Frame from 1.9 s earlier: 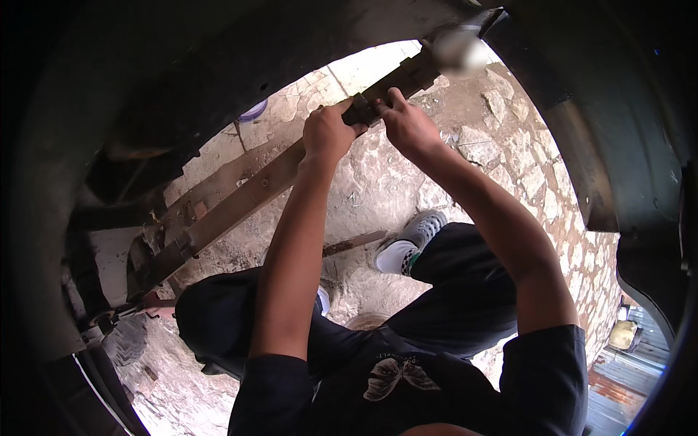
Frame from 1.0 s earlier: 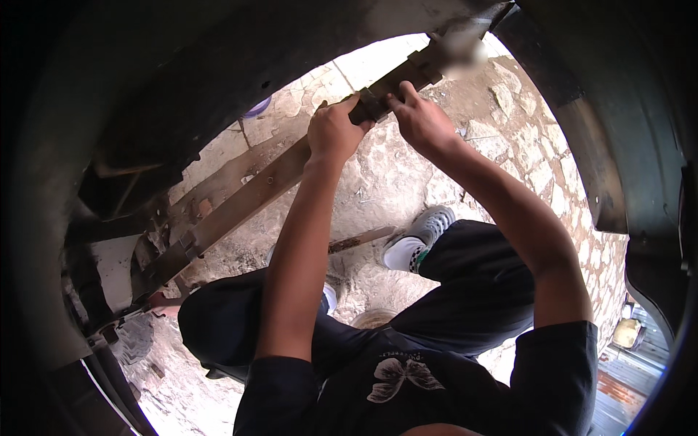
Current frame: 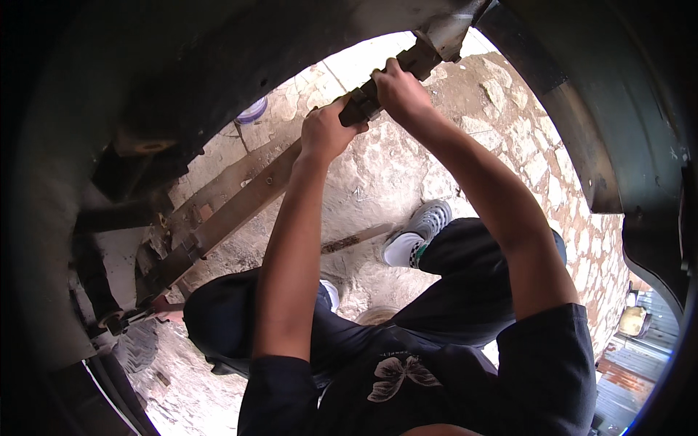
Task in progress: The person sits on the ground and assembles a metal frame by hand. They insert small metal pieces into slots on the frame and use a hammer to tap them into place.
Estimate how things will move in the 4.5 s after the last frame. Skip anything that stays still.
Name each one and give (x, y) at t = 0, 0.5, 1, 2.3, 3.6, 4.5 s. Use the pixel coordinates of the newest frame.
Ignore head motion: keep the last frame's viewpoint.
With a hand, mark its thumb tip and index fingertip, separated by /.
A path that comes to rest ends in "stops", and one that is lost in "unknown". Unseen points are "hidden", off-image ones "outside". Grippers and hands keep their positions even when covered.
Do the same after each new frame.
small piece of brown sandpaper: (389, 92) (394, 89) (387, 85) (422, 133) (417, 169) (352, 74)
left hand: (366, 128)/(351, 96) (357, 127)/(346, 99) (361, 126)/(348, 99) (423, 142)/(422, 131) (413, 182)/(413, 166) (370, 81)/(351, 80)
right hand: (381, 84)/(384, 86) (393, 98)/(383, 91) (385, 93)/(385, 91) (433, 144)/(421, 137) (427, 159)/(423, 161) (444, 150)/(421, 154)

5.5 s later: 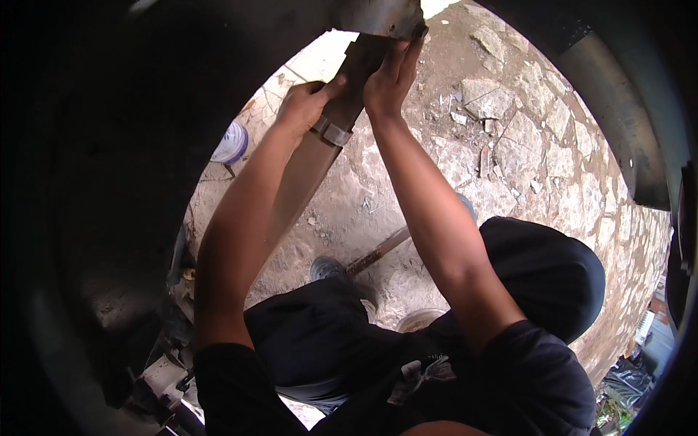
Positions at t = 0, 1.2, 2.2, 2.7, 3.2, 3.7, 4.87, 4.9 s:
small piece of brown sandpaper: (326, 86) (321, 86) (313, 87) (311, 75) (314, 77) (313, 83) (315, 77) (316, 74)
left hand: (346, 79)/(338, 92) (345, 80)/(329, 90) (335, 83)/(318, 92) (336, 67)/(320, 77) (339, 71)/(324, 83) (341, 78)/(323, 88) (340, 75)/(326, 83) (343, 70)/(328, 76)
right hand: (399, 38)/(429, 20) (365, 41)/(396, 36) (371, 39)/(398, 28) (368, 38)/(391, 31) (367, 42)/(394, 33) (362, 45)/(392, 39) (363, 45)/(389, 45) (364, 46)/(389, 45)

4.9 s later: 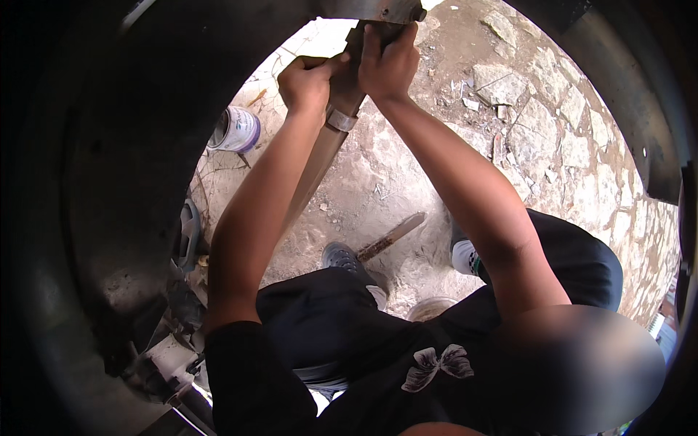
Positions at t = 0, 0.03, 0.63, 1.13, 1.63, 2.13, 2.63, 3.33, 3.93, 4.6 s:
small piece of brown sandpaper: (320, 61) (321, 59) (320, 73) (338, 83) (337, 59) (340, 80) (341, 87) (345, 78) (343, 74) (351, 86)
left hand: (345, 58)/(332, 66) (347, 53)/(334, 60) (347, 64)/(328, 65) (337, 98)/(347, 80) (336, 72)/(343, 65) (335, 92)/(345, 82) (340, 100)/(348, 90) (347, 89)/(348, 82) (344, 82)/(346, 75) (353, 94)/(355, 86)

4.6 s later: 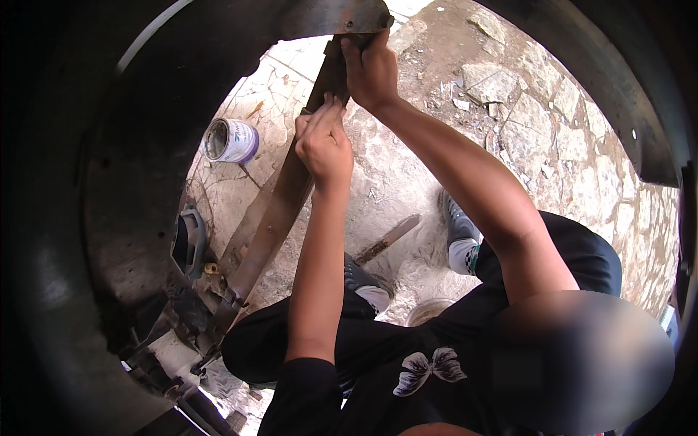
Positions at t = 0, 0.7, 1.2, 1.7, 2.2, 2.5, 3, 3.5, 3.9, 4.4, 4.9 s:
small piece of brown sandpaper: (332, 100) (328, 87) (330, 90) (323, 71) (334, 88) (332, 79) (330, 84) (324, 68) (333, 80) (336, 69) (339, 82)
left hand: (335, 107)/(336, 100) (330, 94)/(333, 86) (331, 99)/(337, 93) (325, 81)/(329, 75) (338, 93)/(342, 87) (336, 91)/(339, 80) (332, 93)/(335, 83) (326, 78)/(330, 68) (339, 85)/(340, 76) (337, 82)/(341, 72) (342, 85)/(344, 83)
right hand: (343, 43)/(368, 34) (340, 45)/(367, 38) (342, 44)/(368, 36) (340, 44)/(367, 35) (345, 40)/(368, 33) (345, 38)/(367, 26) (344, 37)/(372, 22) (340, 43)/(354, 27) (341, 44)/(352, 29) (340, 44)/(352, 26) (344, 46)/(363, 25)

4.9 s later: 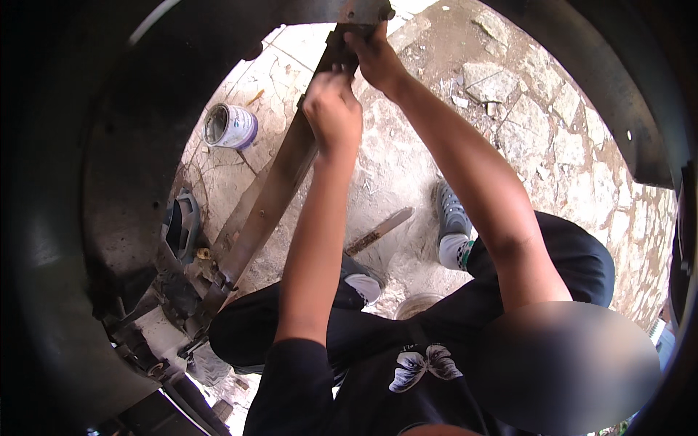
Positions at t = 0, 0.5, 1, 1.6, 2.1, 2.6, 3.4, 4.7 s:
small piece of brown sandpaper: (339, 71) (328, 58) (316, 65) (325, 73) (327, 72) (325, 78) (325, 69) (319, 87)
left hand: (341, 74)/(343, 72) (327, 65)/(330, 57) (316, 69)/(318, 62) (325, 81)/(329, 72) (327, 78)/(331, 70) (323, 83)/(329, 76) (321, 75)/(327, 66) (319, 95)/(324, 85)
right hand: (346, 36)/(366, 18) (341, 40)/(357, 24) (343, 32)/(352, 16) (352, 33)/(364, 17) (352, 33)/(369, 17) (355, 38)/(365, 20) stops

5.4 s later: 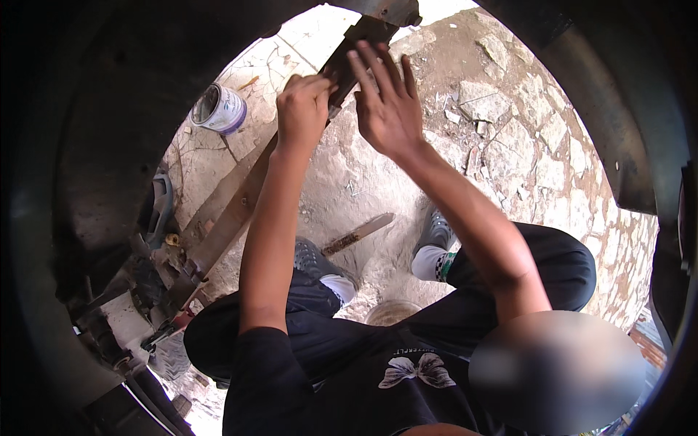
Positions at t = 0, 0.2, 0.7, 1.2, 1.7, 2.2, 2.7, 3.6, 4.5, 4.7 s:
small piece of brown sandpaper: (329, 78) (341, 49) (343, 49) (343, 52) (352, 58) (353, 55) (348, 57) (346, 53) (342, 50) (354, 72)
left hand: (327, 86)/(332, 76) (337, 54)/(345, 47) (337, 55)/(347, 47) (339, 57)/(345, 50) (351, 63)/(354, 54) (353, 63)/(356, 54) (350, 64)/(352, 60) (346, 55)/(350, 53) (341, 52)/(343, 49) (356, 77)/(360, 73)
right hand: (363, 90)/(357, 49) (382, 77)/(357, 46) (395, 66)/(357, 49) (405, 64)/(367, 51) (399, 44)/(365, 33) (410, 46)/(370, 32) (405, 59)/(374, 36) stops

